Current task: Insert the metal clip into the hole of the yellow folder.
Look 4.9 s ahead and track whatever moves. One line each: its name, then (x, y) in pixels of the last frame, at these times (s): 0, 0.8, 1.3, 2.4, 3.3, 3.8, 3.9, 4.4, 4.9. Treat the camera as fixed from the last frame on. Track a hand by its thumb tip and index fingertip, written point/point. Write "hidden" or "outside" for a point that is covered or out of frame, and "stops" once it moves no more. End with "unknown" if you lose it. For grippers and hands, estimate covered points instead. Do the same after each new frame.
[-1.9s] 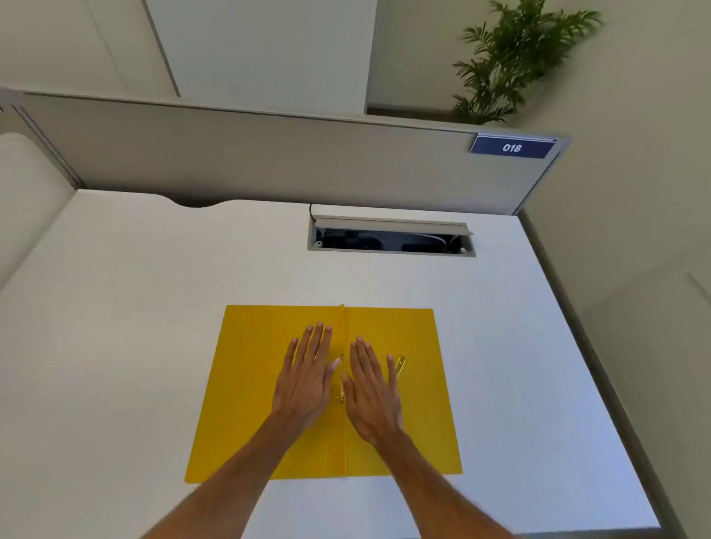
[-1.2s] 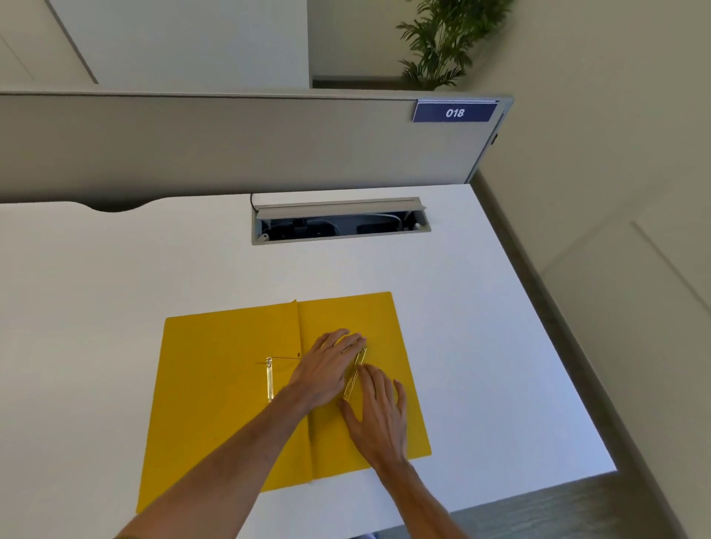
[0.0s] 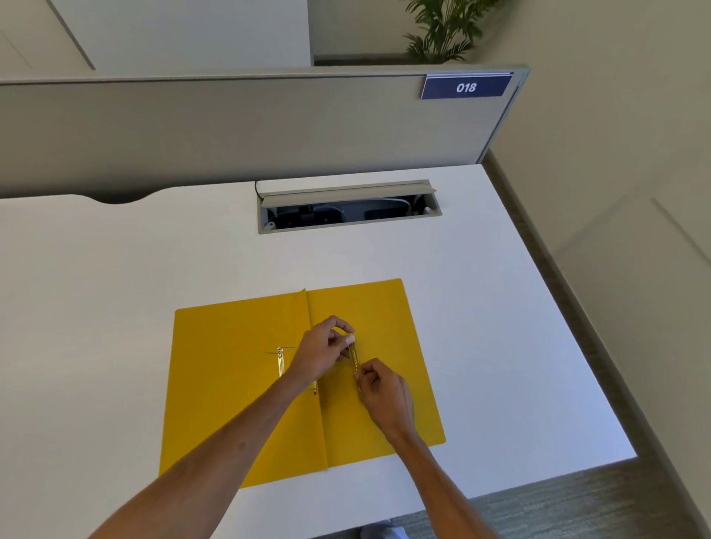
gold metal clip: (355, 361) (298, 358) (312, 352) (307, 357) (307, 354) stops
left hand: (353, 337)/(351, 333) (286, 342)/(297, 326) (313, 353)/(313, 335) (310, 343)/(314, 340) (305, 388)/(308, 368) (308, 395)/(316, 384) (310, 394)/(317, 384) (309, 381)/(312, 383) (321, 380)/(322, 378)
right hand: (356, 373)/(359, 375) (324, 372)/(321, 375) (328, 369)/(328, 371) (324, 364)/(320, 370) (323, 361)/(323, 364) stops

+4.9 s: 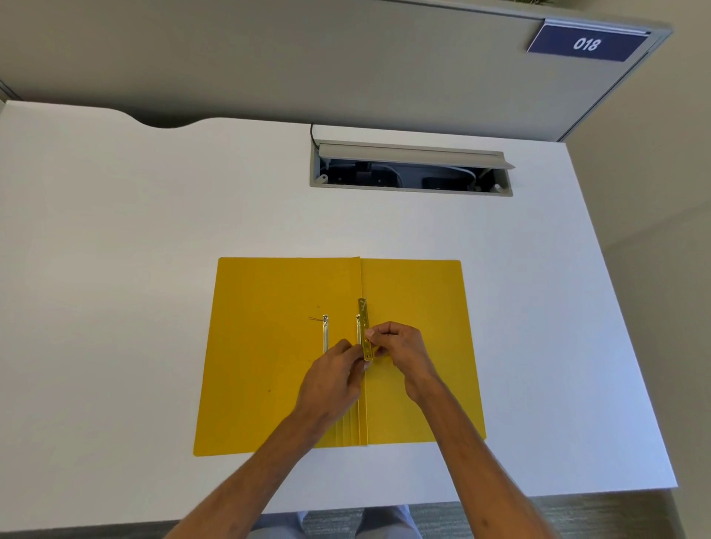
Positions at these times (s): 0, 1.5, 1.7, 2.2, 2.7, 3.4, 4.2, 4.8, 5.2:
gold metal clip: (366, 330) (358, 338) (357, 341) stops
left hand: (366, 357)/(366, 355) (341, 348)/(345, 333) (346, 347)/(355, 328) (353, 353)/(361, 330) (358, 355)/(361, 331) stops
right hand: (368, 334)/(366, 337) (359, 341)/(361, 342) (360, 345)/(361, 349) (362, 349)/(371, 352) (376, 348)/(376, 354) (380, 375)/(374, 371) (374, 382)/(367, 376) (367, 391)/(362, 389) (374, 395)/(374, 397)

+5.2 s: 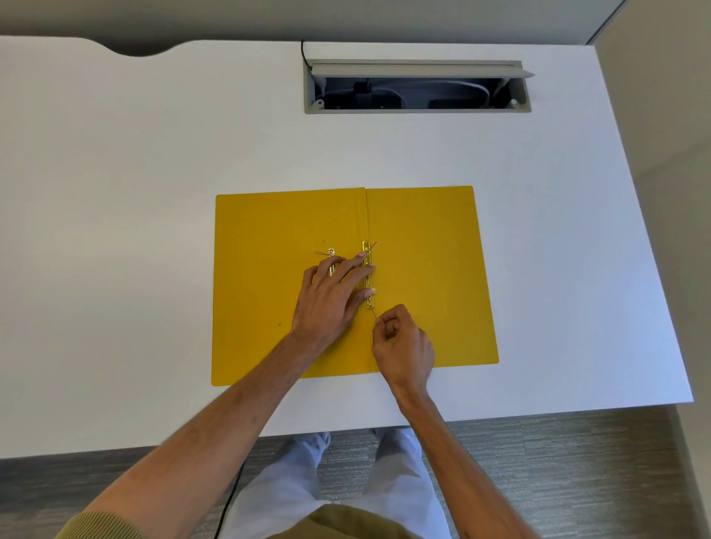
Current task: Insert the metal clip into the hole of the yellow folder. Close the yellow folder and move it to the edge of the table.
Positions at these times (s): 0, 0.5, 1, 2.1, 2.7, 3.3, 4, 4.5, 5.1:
yellow folder: (351, 280) (351, 280) (351, 280) (351, 280) (351, 280) (351, 280) (351, 280) (343, 286) (427, 271)
left hand: (369, 289)/(367, 266) (370, 290)/(367, 265) (368, 290)/(366, 264) (367, 289)/(365, 266) (367, 290)/(365, 265) (359, 296)/(362, 260) (227, 281)/(207, 271) (199, 258)/(200, 246) (432, 258)/(443, 226)
right hand: (384, 324)/(383, 326) (395, 269)/(393, 269) (377, 242)/(377, 244) (364, 231)/(364, 233) (368, 236)/(370, 232) (375, 264)/(369, 246) (287, 314)/(290, 273) (262, 307)/(272, 273) (451, 226)/(446, 237)

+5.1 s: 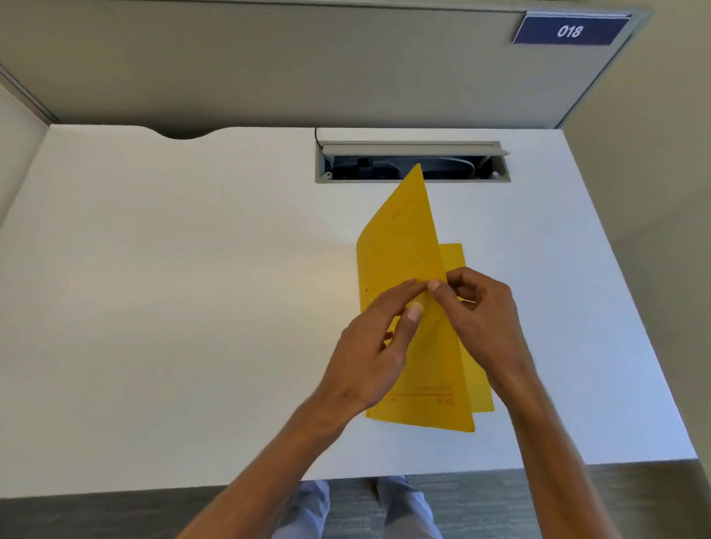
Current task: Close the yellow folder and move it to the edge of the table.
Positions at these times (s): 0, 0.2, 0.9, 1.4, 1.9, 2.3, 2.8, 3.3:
yellow folder: (417, 317) (440, 318) (433, 326) (433, 329) (414, 320) (319, 276) (254, 201) (266, 190)
left hand: (417, 305)/(427, 278) (446, 343)/(445, 311) (418, 361)/(419, 329) (385, 324)/(358, 303) (370, 325)/(364, 304) (262, 277)/(256, 264) (201, 198)/(193, 193) (215, 183)/(205, 177)
right hand: (434, 278)/(431, 287) (488, 290)/(482, 295) (436, 350)/(447, 319) (436, 350)/(453, 318) (455, 324)/(482, 302) (368, 272)/(371, 262) (299, 206)/(300, 200) (302, 195)/(316, 189)

